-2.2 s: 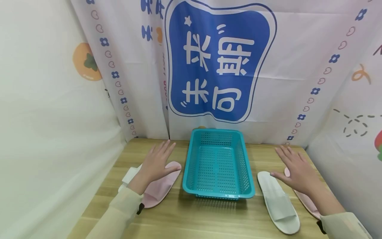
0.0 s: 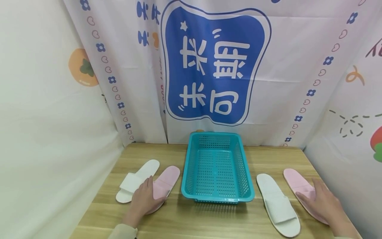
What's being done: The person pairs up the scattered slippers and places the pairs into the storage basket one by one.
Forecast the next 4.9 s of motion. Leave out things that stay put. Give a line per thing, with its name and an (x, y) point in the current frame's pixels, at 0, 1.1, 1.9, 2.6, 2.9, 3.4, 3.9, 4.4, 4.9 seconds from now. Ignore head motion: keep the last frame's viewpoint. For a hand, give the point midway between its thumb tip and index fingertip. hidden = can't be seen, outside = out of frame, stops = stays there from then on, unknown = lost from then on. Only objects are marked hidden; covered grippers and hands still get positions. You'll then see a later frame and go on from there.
pink slipper: (160, 189) (160, 189) (160, 189) (159, 186) (160, 183) (159, 176) (158, 168) (162, 163) (168, 159)
pink slipper: (306, 195) (306, 194) (306, 194) (307, 190) (307, 186) (305, 179) (303, 171) (299, 166) (295, 163)
left hand: (154, 186) (153, 188) (152, 189) (151, 187) (151, 184) (150, 178) (148, 172) (152, 167) (158, 164)
right hand: (300, 185) (304, 194) (303, 198) (304, 194) (302, 190) (301, 182) (299, 177) (296, 173) (292, 169)

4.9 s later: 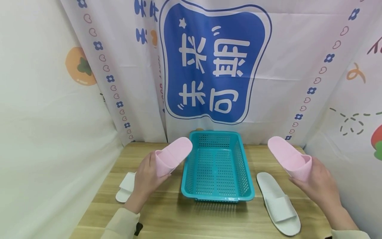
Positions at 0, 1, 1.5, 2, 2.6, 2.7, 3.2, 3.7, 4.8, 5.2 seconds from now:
pink slipper: (168, 159) (182, 158) (187, 159) (191, 160) (194, 161) (195, 161) (197, 162) (201, 162) (206, 164) (206, 165)
pink slipper: (295, 163) (287, 160) (281, 160) (274, 160) (270, 161) (269, 161) (266, 162) (263, 164) (253, 168) (249, 169)
left hand: (158, 163) (170, 160) (175, 161) (179, 162) (184, 163) (184, 163) (188, 164) (191, 164) (198, 165) (200, 166)
right hand: (292, 168) (288, 165) (281, 164) (276, 163) (272, 163) (271, 163) (267, 164) (262, 166) (252, 170) (247, 172)

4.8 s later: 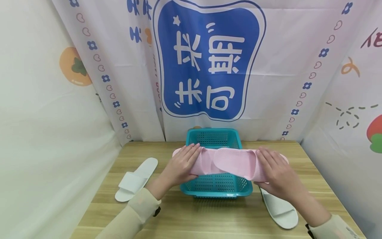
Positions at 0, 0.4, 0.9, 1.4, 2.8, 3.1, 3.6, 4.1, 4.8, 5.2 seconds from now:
pink slipper: (203, 161) (203, 162) (205, 165) (208, 165) (211, 167) (211, 168) stops
pink slipper: (250, 164) (246, 165) (241, 167) (237, 169) (234, 169) (233, 169) stops
left hand: (196, 163) (198, 164) (201, 166) (204, 167) (208, 169) (209, 169) stops
right hand: (249, 167) (244, 169) (240, 170) (236, 170) (233, 172) (231, 172) (230, 173) stops

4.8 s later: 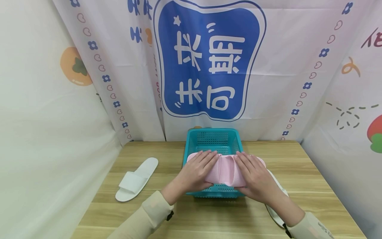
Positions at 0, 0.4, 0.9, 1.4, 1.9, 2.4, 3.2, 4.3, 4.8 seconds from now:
pink slipper: (215, 169) (214, 169) (214, 171) (215, 171) (215, 172) (214, 172) (215, 168) (220, 156) (220, 154)
pink slipper: (232, 171) (232, 171) (232, 174) (233, 175) (233, 176) (233, 176) (234, 174) (236, 166) (235, 163)
right hand: (229, 173) (229, 175) (232, 180) (233, 182) (231, 181) (230, 181) (233, 180) (236, 171) (234, 168)

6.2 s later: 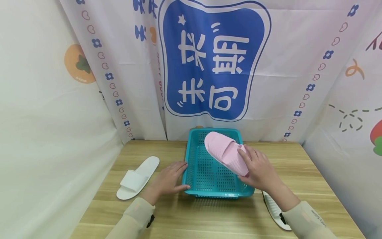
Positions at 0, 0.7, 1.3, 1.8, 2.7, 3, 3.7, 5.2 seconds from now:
pink slipper: (234, 158) (230, 154) (226, 155) (225, 156) (225, 157) (223, 158) (222, 160) (223, 162)
right hand: (233, 163) (227, 158) (221, 157) (220, 157) (220, 156) (219, 157) stops

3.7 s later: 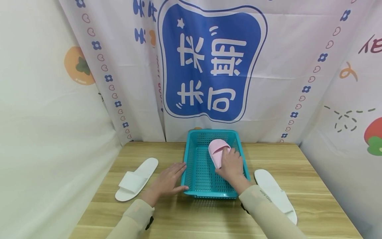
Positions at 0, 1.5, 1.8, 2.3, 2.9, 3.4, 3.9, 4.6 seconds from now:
pink slipper: (219, 151) (222, 154) (222, 156) stops
pink slipper: (221, 160) (221, 162) (221, 163) (221, 163) (222, 167) (225, 171) stops
right hand: (216, 159) (216, 161) (216, 161) (216, 161) (215, 161) (215, 159) (217, 156) (224, 158)

